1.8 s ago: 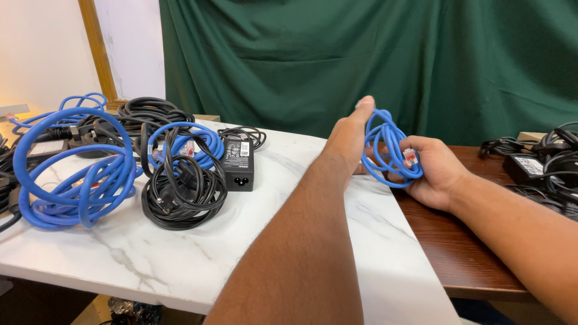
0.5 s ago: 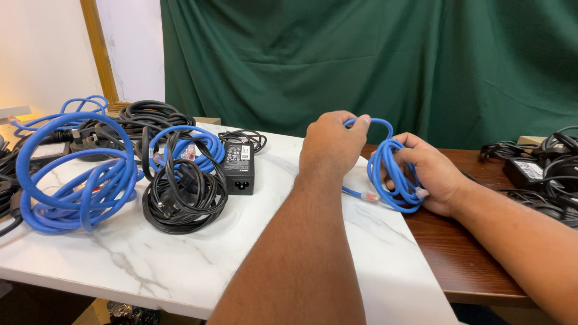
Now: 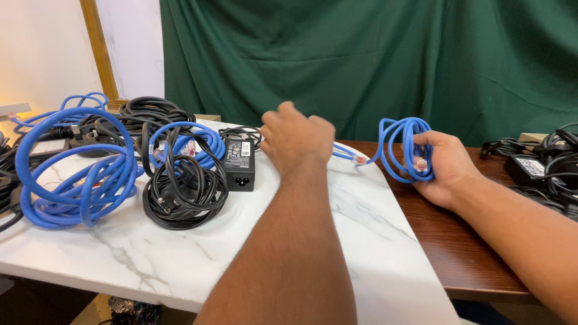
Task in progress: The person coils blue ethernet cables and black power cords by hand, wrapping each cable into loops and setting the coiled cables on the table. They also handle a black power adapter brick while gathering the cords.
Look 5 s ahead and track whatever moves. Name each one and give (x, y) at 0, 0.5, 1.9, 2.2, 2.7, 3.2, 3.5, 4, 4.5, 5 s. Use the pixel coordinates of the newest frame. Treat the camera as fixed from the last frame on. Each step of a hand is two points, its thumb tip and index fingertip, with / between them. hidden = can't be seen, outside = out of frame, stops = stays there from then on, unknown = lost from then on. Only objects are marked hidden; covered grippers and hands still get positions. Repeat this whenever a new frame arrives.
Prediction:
blue ethernet cable: (401, 150) (404, 133) (376, 168) (374, 155) (360, 138) (360, 139) (363, 129) (382, 112) (341, 121) (367, 133)
left hand: (311, 115)/(288, 108) (438, 141)/(410, 125) (328, 97)/(345, 119) (306, 90)/(326, 104) (324, 102)/(279, 105) (359, 159)/(322, 141) (335, 132)/(304, 132) (357, 103)/(374, 118) (430, 132)/(373, 106) (430, 179)/(406, 177)
right hand: (414, 136)/(419, 141) (422, 133)/(405, 132) (390, 137)/(391, 155) (404, 133)/(406, 150) (431, 127)/(437, 114) (410, 136)/(412, 110) (395, 159)/(387, 136) (391, 151)/(376, 141) (405, 132)/(387, 123) (455, 116)/(436, 108)

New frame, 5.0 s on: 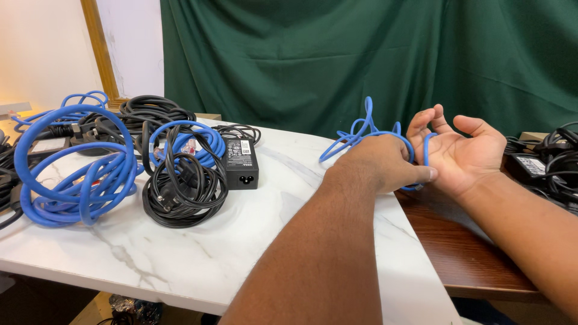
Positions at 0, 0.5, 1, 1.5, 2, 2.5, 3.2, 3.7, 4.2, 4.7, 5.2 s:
blue ethernet cable: (368, 132) (381, 138) (350, 136) (351, 124) (376, 149) (358, 128) (338, 132) (304, 146) (308, 145) (313, 145) (307, 143)
left hand: (432, 178)/(408, 176) (373, 125)/(375, 135) (425, 116)/(436, 110) (400, 130)/(405, 146) (388, 116)/(379, 129) (395, 165)/(386, 167) (403, 157)/(402, 164) (384, 131)/(385, 151) (371, 157)/(374, 161) (382, 134)/(380, 151) (375, 139)/(372, 147)
right hand: (457, 115)/(438, 107) (394, 134)/(379, 137) (398, 130)/(389, 143) (398, 138)/(412, 157) (423, 115)/(413, 123) (439, 101)/(454, 108) (420, 118)/(411, 142) (397, 115)/(419, 166) (434, 67)/(473, 96) (383, 114)/(380, 145) (373, 115)/(403, 171)

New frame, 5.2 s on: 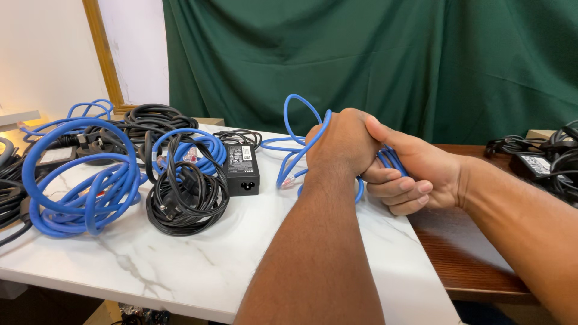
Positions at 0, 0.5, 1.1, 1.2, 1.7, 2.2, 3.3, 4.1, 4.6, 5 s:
blue ethernet cable: (309, 144) (324, 150) (336, 148) (333, 144) (328, 149) (355, 158) (372, 163) (388, 137) (403, 151) (368, 159)
left hand: (376, 139)/(374, 147) (377, 157)/(367, 162) (387, 155)/(377, 164) (383, 157)/(377, 161) (368, 129)/(372, 119) (358, 142)/(360, 150) (337, 135)/(334, 139) (354, 152)/(354, 155) (362, 170)/(371, 177) (342, 129)/(344, 133)
right hand: (374, 115)/(405, 169) (419, 72)/(445, 97) (390, 115)/(385, 139) (386, 116)/(382, 141) (371, 112)/(371, 150) (389, 81)/(429, 117) (346, 121)/(372, 161) (404, 54)/(433, 72) (442, 84)/(417, 102) (350, 111)/(351, 150)

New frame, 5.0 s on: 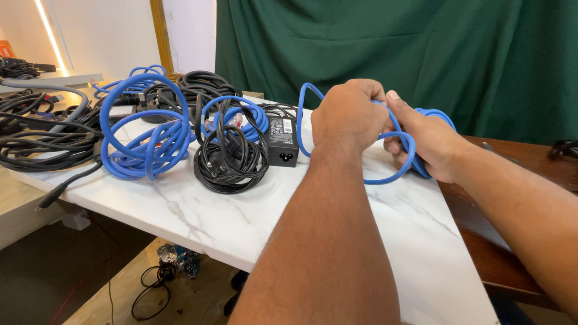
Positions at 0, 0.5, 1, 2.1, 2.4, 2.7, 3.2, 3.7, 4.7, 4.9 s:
blue ethernet cable: (406, 144) (400, 140) (441, 116) (415, 148) (408, 148) (403, 143) (416, 157) (437, 140) (423, 149) (423, 146)
left hand: (383, 111)/(384, 114) (378, 119)/(377, 125) (394, 149)/(407, 150) (385, 139)/(389, 117) (398, 148)/(400, 118) (376, 129)/(387, 96) (391, 95)/(382, 101) (415, 105)/(419, 127) (410, 102)/(394, 89) (417, 89)/(398, 78)
right hand: (393, 93)/(390, 134) (397, 111)/(439, 147) (486, 50)/(459, 69) (385, 106)/(400, 140) (386, 117)/(398, 150) (411, 121)/(415, 158) (441, 118)/(435, 119) (476, 78)/(480, 65) (401, 113)/(399, 129) (403, 109)/(399, 129)

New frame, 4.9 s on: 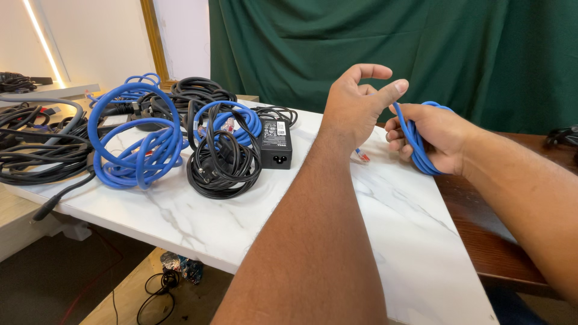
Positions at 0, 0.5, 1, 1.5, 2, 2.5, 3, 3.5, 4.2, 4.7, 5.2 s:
blue ethernet cable: (415, 143) (417, 146) (422, 158) (420, 160) (397, 145) (403, 124) (409, 140) (411, 136) stops
left hand: (407, 86)/(388, 75) (407, 78)/(387, 85) (406, 78)/(410, 131) (403, 93)/(406, 122) (375, 100)/(380, 127) (374, 101)/(379, 123) (432, 116)/(433, 109) (417, 125)/(411, 122) (396, 131)/(396, 122) (386, 100)/(399, 115) (394, 112)/(420, 128)
right hand: (395, 106)/(391, 127) (420, 67)/(421, 125) (429, 82)/(457, 110) (433, 98)/(449, 103) (394, 122)/(399, 122) (415, 108)/(417, 109) (415, 111)/(412, 113) (417, 115)/(422, 117) (410, 114)/(420, 118) (428, 77)/(412, 111) (432, 77)/(413, 113)

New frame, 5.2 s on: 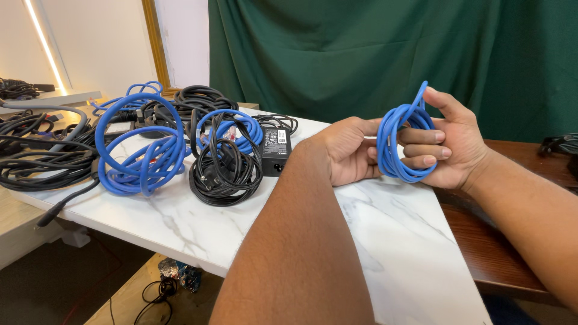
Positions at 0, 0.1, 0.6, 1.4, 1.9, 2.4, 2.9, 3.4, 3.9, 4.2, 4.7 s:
blue ethernet cable: (404, 140) (402, 142) (400, 143) (399, 143) (391, 142) (395, 145) (396, 147) (394, 143) (388, 143) (388, 143) (394, 146)
left hand: (391, 119)/(417, 134) (387, 123)/(409, 134) (378, 106)/(385, 118) (371, 117)/(374, 118) (368, 87)/(356, 81) (411, 109)/(393, 94) (384, 96)/(389, 101) (384, 91)/(385, 100) (383, 90)/(380, 101) (386, 91)/(381, 99) (391, 97)/(373, 97)
right hand: (427, 85)/(410, 120) (431, 82)/(406, 122) (424, 81)/(409, 127) (412, 89)/(407, 124) (400, 87)/(395, 125) (407, 87)/(401, 119) (396, 99)/(400, 121) (396, 96)/(391, 115) (392, 98)/(390, 116) (396, 99)/(394, 117) (397, 102)/(392, 117)

